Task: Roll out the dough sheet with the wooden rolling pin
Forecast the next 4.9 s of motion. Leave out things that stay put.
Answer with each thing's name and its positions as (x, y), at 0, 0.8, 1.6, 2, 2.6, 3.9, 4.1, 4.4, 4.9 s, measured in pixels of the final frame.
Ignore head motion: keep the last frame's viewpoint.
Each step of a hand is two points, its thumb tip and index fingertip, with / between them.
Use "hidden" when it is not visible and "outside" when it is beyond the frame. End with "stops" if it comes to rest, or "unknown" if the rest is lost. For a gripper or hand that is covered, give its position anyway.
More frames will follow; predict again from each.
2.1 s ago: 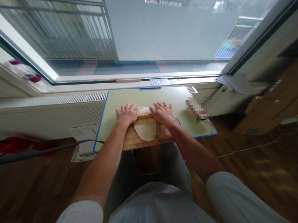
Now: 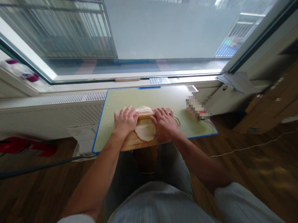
wooden rolling pin: (145, 117) (145, 124) (145, 116) (144, 127) (160, 121) (173, 111) (180, 107) (188, 104) (165, 113)
flat dough sheet: (145, 124) (145, 124) (145, 124) (145, 124) (144, 124) (146, 112) (156, 107) (165, 110) (151, 125)
left hand: (137, 113)/(137, 109) (138, 130)/(136, 118) (137, 112)/(137, 108) (137, 129)/(136, 125) (142, 109)/(138, 105) (145, 95)/(144, 88) (159, 92)/(161, 84) (149, 102)/(148, 98) (138, 139)/(141, 136)
right hand: (152, 116)/(154, 110) (155, 130)/(155, 119) (150, 115)/(151, 112) (157, 130)/(155, 124) (174, 127)/(174, 123) (183, 125)/(184, 121) (188, 122)/(190, 119) (194, 121)/(195, 118) (176, 127)/(177, 122)

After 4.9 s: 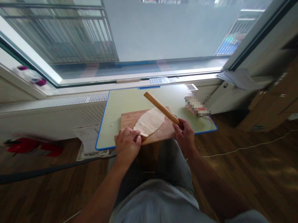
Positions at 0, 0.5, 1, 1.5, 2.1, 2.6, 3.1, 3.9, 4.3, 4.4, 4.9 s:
wooden rolling pin: (164, 110) (157, 107) (148, 114) (137, 105) (152, 97) (159, 101) (152, 115) (146, 118) (145, 114) (145, 113) (146, 117)
flat dough sheet: (150, 122) (152, 119) (148, 121) (144, 121) (146, 120) (145, 118) stops
left hand: (138, 136)/(140, 133) (143, 129)/(145, 128) (139, 134)/(141, 132) (142, 134)/(143, 133) (154, 128)/(155, 123) (158, 138)/(155, 126) (147, 135)/(146, 131) (132, 107)/(132, 107) (130, 100)/(130, 101) (131, 100)/(131, 101) (136, 108)/(136, 108)
right hand: (174, 124)/(176, 119) (166, 116)/(167, 115) (154, 119)/(156, 116) (143, 111)/(146, 111) (157, 107)/(160, 108) (164, 114)/(166, 114) (162, 124)/(163, 121) (155, 110)/(157, 107) (153, 101)/(158, 101) (153, 101)/(158, 100) (155, 108)/(159, 107)

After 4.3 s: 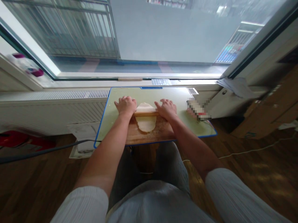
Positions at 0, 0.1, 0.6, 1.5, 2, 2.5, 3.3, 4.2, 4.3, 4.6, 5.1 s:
wooden rolling pin: (146, 114) (146, 113) (147, 117) (149, 126) (147, 117) (148, 118) (148, 127) (148, 123) (148, 123) (147, 126) (148, 130)
left hand: (132, 99)/(132, 101) (133, 99)/(133, 100) (137, 108)/(137, 108) (138, 127)/(136, 118) (136, 108)/(136, 106) (137, 112)/(137, 109) (137, 130)/(136, 121) (136, 117)/(137, 111) (136, 117)/(137, 111) (137, 121)/(137, 115) (137, 134)/(135, 124)
right hand: (155, 102)/(159, 102) (156, 101)/(160, 102) (157, 109)/(160, 109) (163, 129)/(164, 119) (158, 108)/(161, 106) (158, 114)/(159, 110) (161, 134)/(164, 123) (157, 118)/(158, 116) (157, 120)/(159, 116) (158, 125)/(160, 119) (160, 138)/(162, 126)

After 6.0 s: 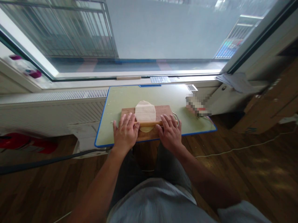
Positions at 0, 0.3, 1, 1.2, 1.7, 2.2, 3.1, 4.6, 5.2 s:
wooden rolling pin: (148, 124) (147, 119) (148, 120) (149, 118) (147, 115) (146, 110) (146, 112) (147, 114) (148, 122)
left hand: (138, 123)/(135, 114) (137, 114)/(136, 109) (138, 122)/(136, 112) (138, 117)/(136, 109) (137, 109)/(137, 105) (137, 100)/(136, 100) (138, 105)/(137, 103) (138, 108)/(138, 105) (137, 124)/(137, 117)
right hand: (158, 125)/(160, 116) (156, 115)/(158, 109) (155, 128)/(156, 117) (155, 122)/(155, 113) (153, 112)/(155, 106) (150, 102)/(153, 100) (152, 107)/(156, 104) (154, 110)/(157, 105) (158, 124)/(159, 118)

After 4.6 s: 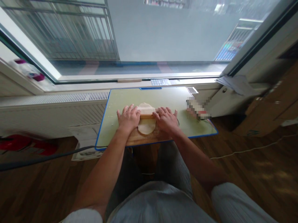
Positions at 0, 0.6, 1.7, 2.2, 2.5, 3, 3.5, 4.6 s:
wooden rolling pin: (148, 116) (149, 126) (148, 123) (148, 129) (150, 133) (148, 128) (147, 120) (149, 127)
left hand: (139, 111)/(138, 108) (138, 127)/(138, 120) (137, 121)/(136, 114) (137, 133)/(136, 123) (136, 142)/(135, 130) (138, 132)/(135, 122) (136, 114)/(135, 109) (136, 127)/(134, 119)
right hand: (154, 113)/(158, 108) (158, 127)/(160, 121) (157, 121)/(160, 115) (159, 134)/(162, 123) (160, 142)/(164, 129) (159, 131)/(161, 121) (154, 113)/(156, 109) (156, 132)/(158, 121)

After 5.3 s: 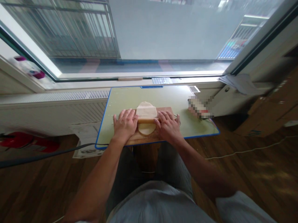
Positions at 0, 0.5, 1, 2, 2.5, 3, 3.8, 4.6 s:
wooden rolling pin: (149, 121) (147, 114) (148, 116) (149, 124) (148, 118) (148, 114) (148, 115) (150, 120)
left hand: (137, 115)/(136, 110) (137, 105)/(136, 102) (137, 108)/(136, 103) (136, 122)/(135, 114) (137, 111)/(137, 107) (139, 103)/(138, 100) (141, 105)/(139, 102) (141, 117)/(139, 112)
right hand: (156, 119)/(157, 112) (154, 106)/(156, 104) (154, 110)/(156, 108) (156, 128)/(160, 118) (155, 115)/(158, 110) (153, 104)/(156, 102) (154, 106)/(158, 103) (156, 121)/(160, 113)

